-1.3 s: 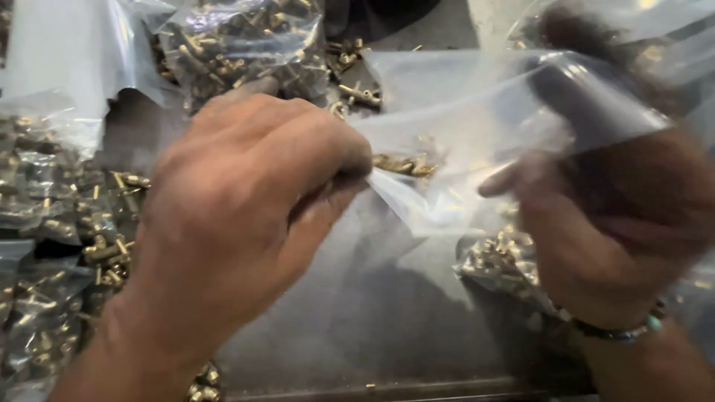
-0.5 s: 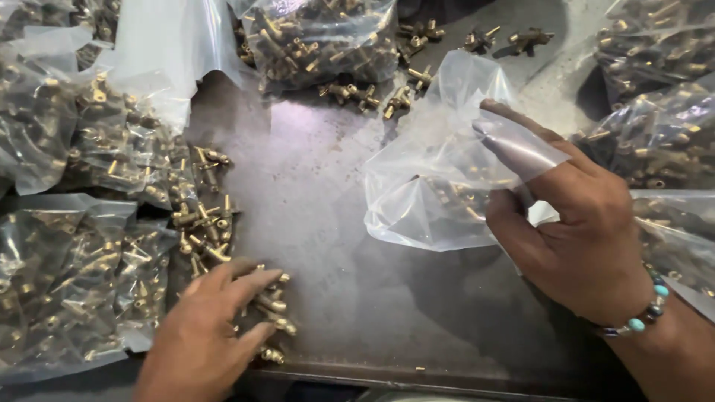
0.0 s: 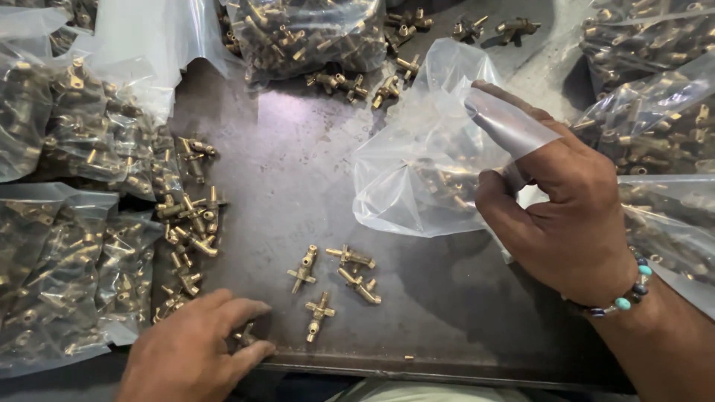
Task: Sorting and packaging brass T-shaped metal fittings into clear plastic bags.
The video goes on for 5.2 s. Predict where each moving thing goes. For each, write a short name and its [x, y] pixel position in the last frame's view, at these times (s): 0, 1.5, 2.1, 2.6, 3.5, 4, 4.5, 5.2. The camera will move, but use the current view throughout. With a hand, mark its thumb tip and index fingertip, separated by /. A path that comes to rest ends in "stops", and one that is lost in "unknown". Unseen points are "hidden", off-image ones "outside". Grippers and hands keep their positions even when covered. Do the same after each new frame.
clear plastic bag of brass fittings: [433, 162] [441, 161] [475, 132] [452, 132] [457, 136] [469, 139] [469, 138] [492, 140]
handful of brass fittings: [330, 285] [349, 273] hidden hidden hidden hidden hidden hidden
handful of brass fittings: [192, 223] [192, 223] [192, 223] [190, 233] [317, 228] [347, 223] [376, 223] [553, 110]
left hand: [267, 346]/[260, 303] [380, 286]/[372, 259] [384, 149]/[391, 105] [209, 267]/[190, 208] [258, 258]/[246, 204] [345, 250]/[327, 192] [389, 233]/[375, 201] [490, 132]/[524, 66]
right hand: [486, 178]/[478, 108] [487, 186]/[479, 113] [499, 186]/[545, 59] [498, 179]/[535, 59] [500, 181]/[532, 64] [509, 182]/[546, 67] [510, 184]/[539, 63] [513, 181]/[549, 71]

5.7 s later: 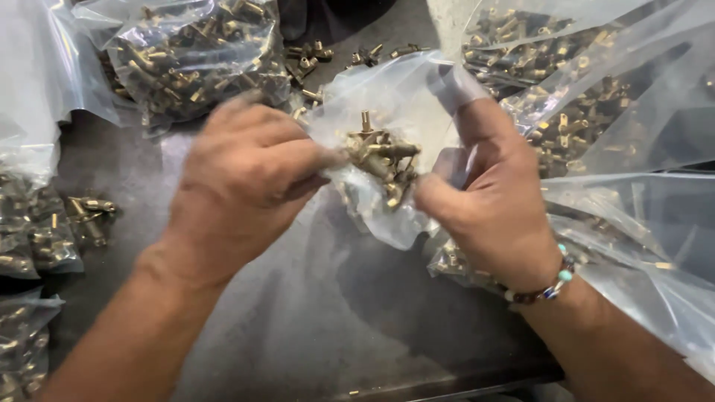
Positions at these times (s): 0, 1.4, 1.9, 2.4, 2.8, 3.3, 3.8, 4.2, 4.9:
clear plastic bag of brass fittings: [382, 156] [339, 150] [343, 153] [345, 156] [345, 156] [349, 152] [390, 147] [362, 163] [349, 163]
handful of brass fittings: hidden [150, 350] [244, 301] [239, 308] [261, 246] [295, 262] [358, 137] hidden hidden
left hand: [330, 179]/[344, 138] [125, 376]/[120, 333] [175, 374]/[159, 335] [239, 351]/[208, 297] [301, 295]/[264, 213] [313, 259]/[291, 252] [399, 134]/[359, 102] [320, 298]/[317, 265] [185, 287]/[158, 257]
right hand: [429, 171]/[445, 68] [391, 188]/[390, 92] [395, 187]/[393, 97] [396, 193]/[396, 97] [402, 189]/[400, 95] [401, 194]/[409, 89] [408, 199]/[418, 91] [409, 197]/[425, 85] [400, 209]/[409, 104]

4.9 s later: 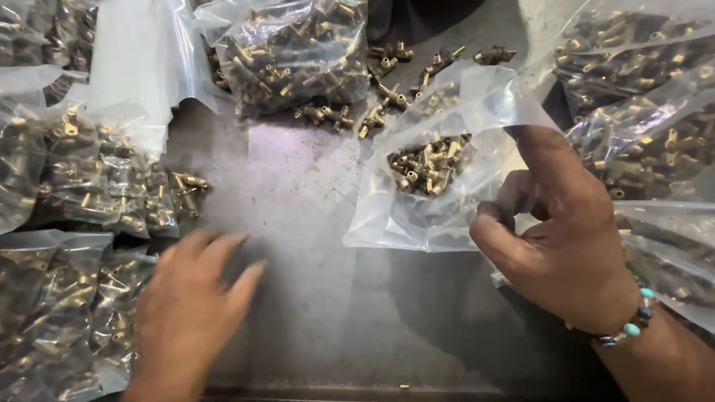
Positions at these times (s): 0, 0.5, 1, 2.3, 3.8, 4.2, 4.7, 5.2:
clear plastic bag of brass fittings: [433, 165] [431, 162] [429, 164] [428, 168] [428, 163] [436, 155] [443, 162] [479, 250]
handful of brass fittings: [190, 190] [184, 184] [234, 238] [286, 236] [296, 249] [357, 254] hidden hidden
left hand: [259, 265]/[240, 234] [202, 215]/[207, 176] [180, 360]/[183, 309] [280, 208]/[287, 169] [317, 250]/[312, 228] [405, 233]/[416, 192] [390, 175]/[375, 162] [395, 254]/[385, 247]
right hand: [481, 217]/[508, 111] [481, 212]/[503, 100] [481, 213]/[504, 108] [485, 213]/[505, 107] [482, 215]/[504, 110] [475, 220]/[503, 114] [486, 211]/[521, 101] [601, 323]/[625, 242]

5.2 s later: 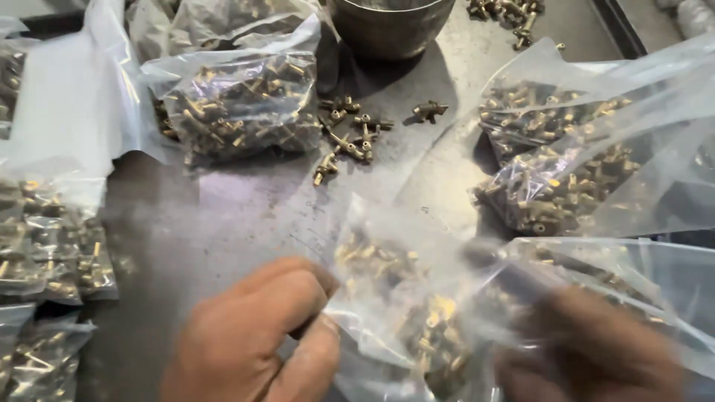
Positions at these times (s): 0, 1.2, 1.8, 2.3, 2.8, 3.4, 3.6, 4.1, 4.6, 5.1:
clear plastic bag of brass fittings: [408, 307] [361, 339] [365, 346] [362, 340] [360, 340] [363, 346] [364, 346] [367, 345] [359, 358] [368, 364]
handful of brass fittings: [349, 134] [233, 257] [234, 259] [234, 255] [234, 255] [239, 262] [243, 261] [261, 254] [248, 298] [247, 330]
left hand: [330, 322]/[320, 315] [215, 252]/[209, 216] [200, 276]/[188, 242] [241, 204]/[226, 174] [184, 243]/[168, 209] [216, 260]/[200, 229] [222, 261]/[206, 231] [275, 267]/[260, 237] [265, 313]/[255, 285] [256, 351]/[267, 317]
right hand: [516, 362]/[524, 287] [443, 376]/[415, 320] [427, 372]/[413, 310] [430, 372]/[417, 306] [426, 373]/[413, 307] [425, 376]/[412, 311] [424, 377]/[412, 311] [449, 387]/[427, 316] outside/[454, 326] outside/[448, 323]

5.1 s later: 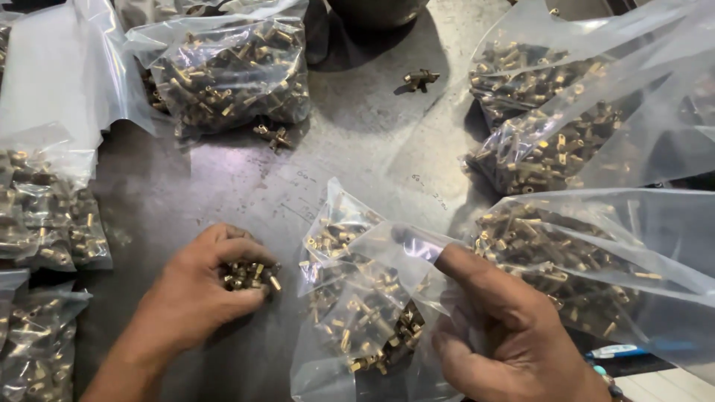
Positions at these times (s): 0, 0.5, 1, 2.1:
clear plastic bag of brass fittings: [363, 301] [360, 275] [364, 286] [339, 287]
handful of brass fittings: [249, 277] [422, 328] hidden hidden
brass T-shaped fitting: [273, 136] [273, 136] [273, 136] [352, 156]
left hand: [257, 294]/[268, 264] [423, 381]/[432, 309] [313, 381]/[318, 366] [357, 169]/[358, 139]
right hand: [448, 347]/[440, 262] [446, 349]/[435, 241] [436, 312]/[412, 191] [383, 332]/[349, 332]

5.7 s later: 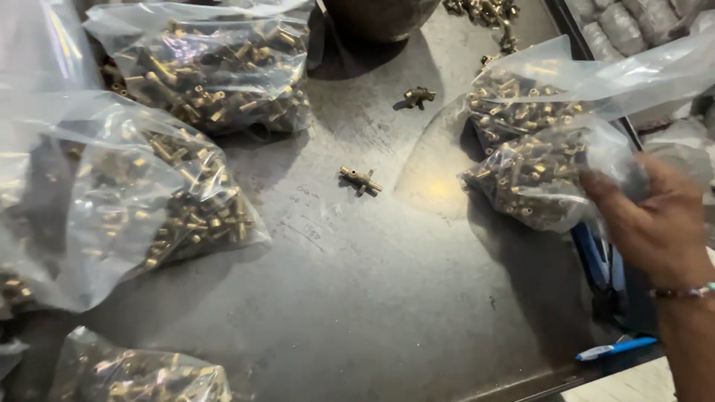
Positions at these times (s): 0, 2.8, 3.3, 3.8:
clear plastic bag of brass fittings: [145, 374] hidden hidden [215, 401]
brass T-shaped fitting: [360, 181] [360, 181] [363, 179] [395, 225]
brass T-shaped fitting: [419, 97] hidden [381, 173] [420, 220]
filled clear bag of brass fittings: [542, 179] [148, 289] stops
right hand: [587, 178]/[591, 169] [352, 161]/[366, 107] [362, 180]/[369, 164] [402, 231]/[407, 212]

